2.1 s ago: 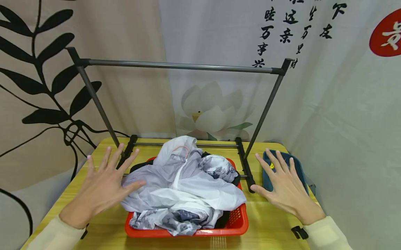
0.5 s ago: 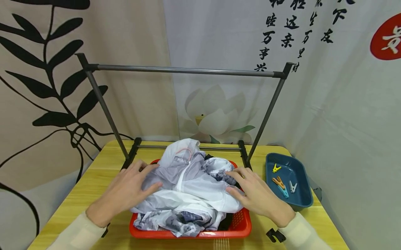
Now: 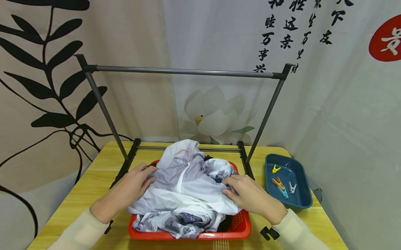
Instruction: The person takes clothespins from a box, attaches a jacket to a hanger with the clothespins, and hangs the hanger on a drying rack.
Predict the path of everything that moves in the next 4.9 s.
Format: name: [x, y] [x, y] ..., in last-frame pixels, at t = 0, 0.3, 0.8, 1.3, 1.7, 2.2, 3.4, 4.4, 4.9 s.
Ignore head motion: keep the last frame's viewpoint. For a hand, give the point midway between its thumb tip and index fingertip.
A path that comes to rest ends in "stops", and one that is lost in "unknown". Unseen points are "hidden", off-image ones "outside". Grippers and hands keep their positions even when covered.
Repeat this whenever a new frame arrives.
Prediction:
pink clothes hanger: [187, 151] [187, 149] [193, 131] [197, 119] [196, 119] [194, 133] [189, 145] stops
left hand: [154, 175] [153, 170] [156, 157] [156, 154] [148, 150] [153, 171] [172, 144] [176, 116] [177, 135]
right hand: [219, 190] [219, 184] [223, 174] [232, 168] [236, 167] [238, 180] [237, 187] [233, 191] [234, 192]

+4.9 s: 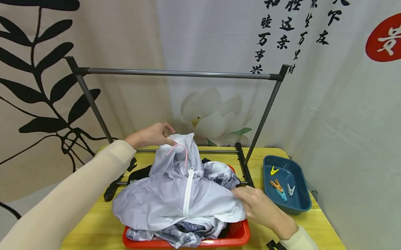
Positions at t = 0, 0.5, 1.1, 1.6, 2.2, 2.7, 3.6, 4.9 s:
lavender and white zip jacket: [179, 194] [179, 194] [178, 194] [178, 191] [179, 192] [178, 190] [179, 191] [184, 185]
pink clothes hanger: [186, 151] [187, 152] [187, 152] [188, 152] [187, 152] [187, 151] [187, 150] [206, 124]
left hand: [172, 138] [176, 143] [175, 141] [175, 119] [177, 126] [174, 119] [182, 124] [155, 165]
right hand: [231, 196] [233, 198] [232, 199] [232, 198] [232, 199] [232, 198] [232, 198] [242, 182]

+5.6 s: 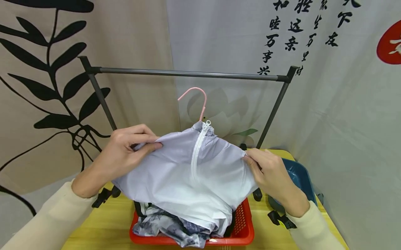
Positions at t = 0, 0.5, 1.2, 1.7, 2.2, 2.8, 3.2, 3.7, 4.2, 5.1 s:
lavender and white zip jacket: [190, 174] [195, 174] [200, 164] [197, 162] [199, 162] [199, 160] [201, 165] [201, 173] [193, 166] [200, 162]
pink clothes hanger: [205, 101] [215, 104] [224, 92] [215, 89] [209, 90] [214, 87] [210, 95] [186, 105] [179, 90] [210, 81]
gray tie-dye garment: [174, 226] [174, 226] [174, 226] [174, 226] [174, 226] [184, 224] [169, 222] stops
left hand: [158, 147] [169, 144] [162, 139] [154, 141] [184, 167] [186, 231] [180, 160] [173, 141] [163, 127] [161, 123]
right hand: [239, 159] [229, 147] [235, 134] [237, 139] [240, 141] [243, 140] [245, 142] [244, 142] [246, 146] [239, 135]

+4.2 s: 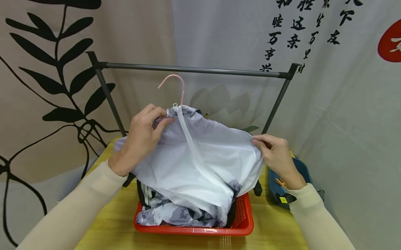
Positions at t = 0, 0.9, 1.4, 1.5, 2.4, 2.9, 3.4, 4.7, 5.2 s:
lavender and white zip jacket: [195, 160] [202, 156] [202, 152] [202, 152] [203, 153] [200, 148] [199, 150] [200, 161] [201, 162]
pink clothes hanger: [183, 85] [213, 77] [223, 76] [220, 82] [213, 85] [204, 67] [199, 65] [225, 80] [218, 83]
left hand: [167, 121] [165, 117] [142, 116] [139, 116] [155, 129] [145, 126] [137, 120] [139, 123] [155, 136]
right hand: [248, 141] [240, 130] [250, 131] [251, 133] [252, 127] [253, 123] [261, 134] [260, 136] [259, 137]

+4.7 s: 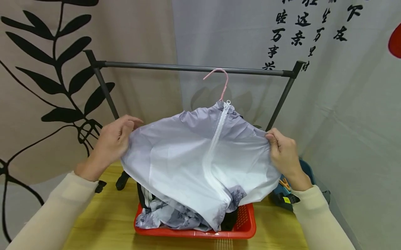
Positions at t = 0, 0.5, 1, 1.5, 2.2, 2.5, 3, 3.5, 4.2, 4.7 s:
lavender and white zip jacket: [200, 162] [202, 164] [201, 168] [201, 167] [196, 170] [196, 170] [197, 169] [197, 169] [198, 171] [200, 172]
pink clothes hanger: [226, 79] [220, 83] [216, 90] [213, 91] [208, 96] [206, 95] [205, 93] [204, 93] [208, 95] [211, 96]
left hand: [138, 124] [155, 137] [150, 145] [148, 144] [141, 144] [140, 145] [141, 147] [142, 147] [145, 147] [147, 149]
right hand: [263, 137] [262, 138] [259, 140] [263, 138] [280, 148] [280, 157] [279, 164] [281, 161] [281, 169] [280, 170]

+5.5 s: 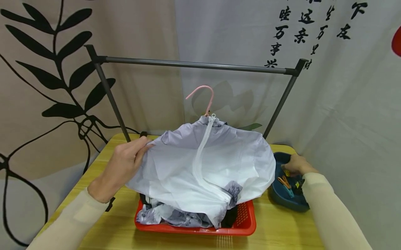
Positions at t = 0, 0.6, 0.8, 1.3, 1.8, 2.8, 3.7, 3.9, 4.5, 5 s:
pink clothes hanger: [212, 94] [210, 95] [210, 95] [208, 95] [207, 96] [213, 95] [223, 102] [229, 105] [234, 106] [234, 105]
yellow clothespin: [287, 171] [291, 163] [290, 161] [287, 158] [288, 156] [266, 153] [230, 149] [227, 147] [209, 139] [202, 136]
left hand: [148, 149] [148, 149] [147, 150] [149, 150] [149, 151] [154, 149] [163, 149] [165, 150] stops
right hand: [282, 168] [286, 160] [285, 159] [283, 155] [281, 152] [259, 151] [223, 152] [220, 150] [202, 139] [194, 135]

